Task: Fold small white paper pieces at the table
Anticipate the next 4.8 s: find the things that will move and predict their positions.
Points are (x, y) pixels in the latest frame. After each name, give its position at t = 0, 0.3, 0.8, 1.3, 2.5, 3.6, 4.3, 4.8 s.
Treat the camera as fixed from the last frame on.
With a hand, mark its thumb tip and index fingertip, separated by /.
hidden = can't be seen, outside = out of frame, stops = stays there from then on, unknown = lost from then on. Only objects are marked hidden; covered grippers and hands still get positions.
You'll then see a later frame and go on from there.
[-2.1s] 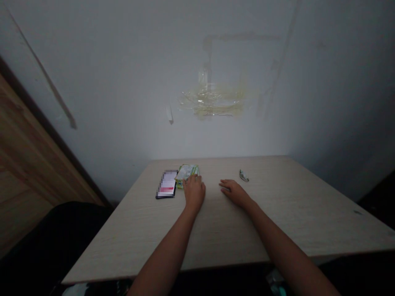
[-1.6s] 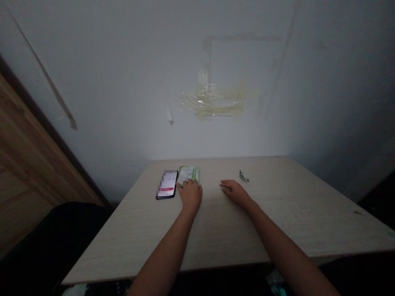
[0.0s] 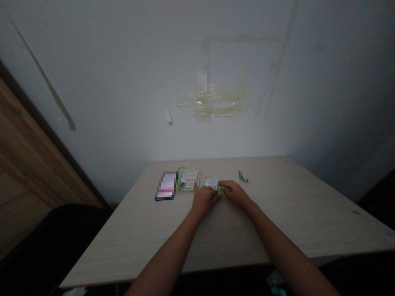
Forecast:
small white and green printed paper sheet: (212, 185) (213, 188) (214, 189) (214, 188) (217, 189) stops
left hand: (220, 197)/(218, 194) (217, 195)/(217, 193) (216, 205)/(214, 194) (216, 197)/(214, 193) (213, 192)/(215, 191) (217, 197)/(219, 198) stops
right hand: (223, 189)/(218, 184) (224, 192)/(218, 188) (224, 201)/(218, 189) (224, 196)/(220, 191) (224, 189)/(223, 178) (226, 190)/(222, 186) stops

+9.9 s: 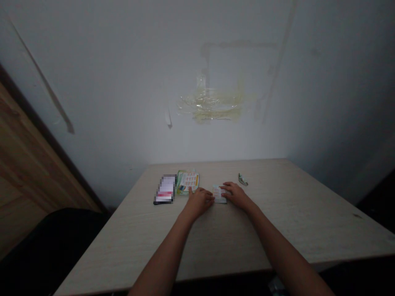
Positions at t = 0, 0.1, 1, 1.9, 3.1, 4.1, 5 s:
left hand: (213, 201)/(215, 200) (213, 201)/(215, 200) (217, 198)/(217, 197) (218, 199)/(223, 193) stops
right hand: (223, 194)/(220, 187) (223, 195)/(220, 187) (224, 193)/(222, 191) (227, 194)/(226, 191) (226, 188)/(224, 187) (227, 198)/(225, 189) (226, 196)/(225, 195)

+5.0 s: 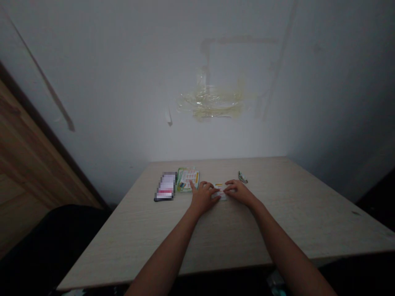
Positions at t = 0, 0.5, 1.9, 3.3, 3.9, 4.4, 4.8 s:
right hand: (227, 193)/(225, 193) (226, 191)/(225, 191) (224, 188)/(223, 186) (226, 195)/(223, 188) (227, 201)/(224, 188) (227, 193)/(225, 193) (225, 188)/(224, 188)

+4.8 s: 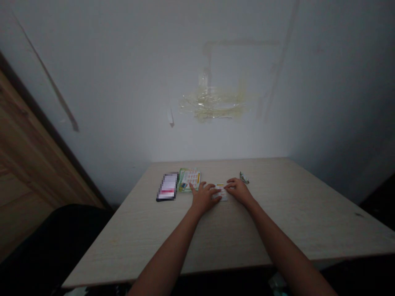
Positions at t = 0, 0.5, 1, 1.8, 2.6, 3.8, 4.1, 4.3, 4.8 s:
right hand: (227, 188)/(225, 188) (226, 185)/(224, 184) (225, 187)/(224, 185) (227, 193)/(225, 186) (229, 201)/(225, 187) (226, 189)/(224, 185) stops

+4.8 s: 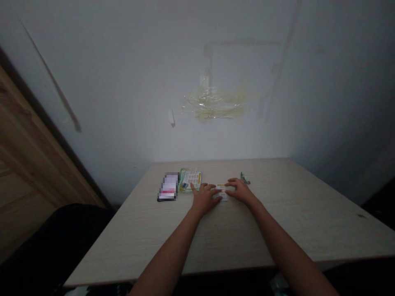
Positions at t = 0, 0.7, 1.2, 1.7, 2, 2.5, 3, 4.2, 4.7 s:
right hand: (227, 192)/(225, 186) (230, 202)/(226, 187) (228, 193)/(228, 193) (227, 189)/(226, 188) (227, 186)/(224, 185) (226, 187)/(224, 183) (226, 188)/(224, 184) (229, 201)/(226, 188) (228, 191)/(226, 190)

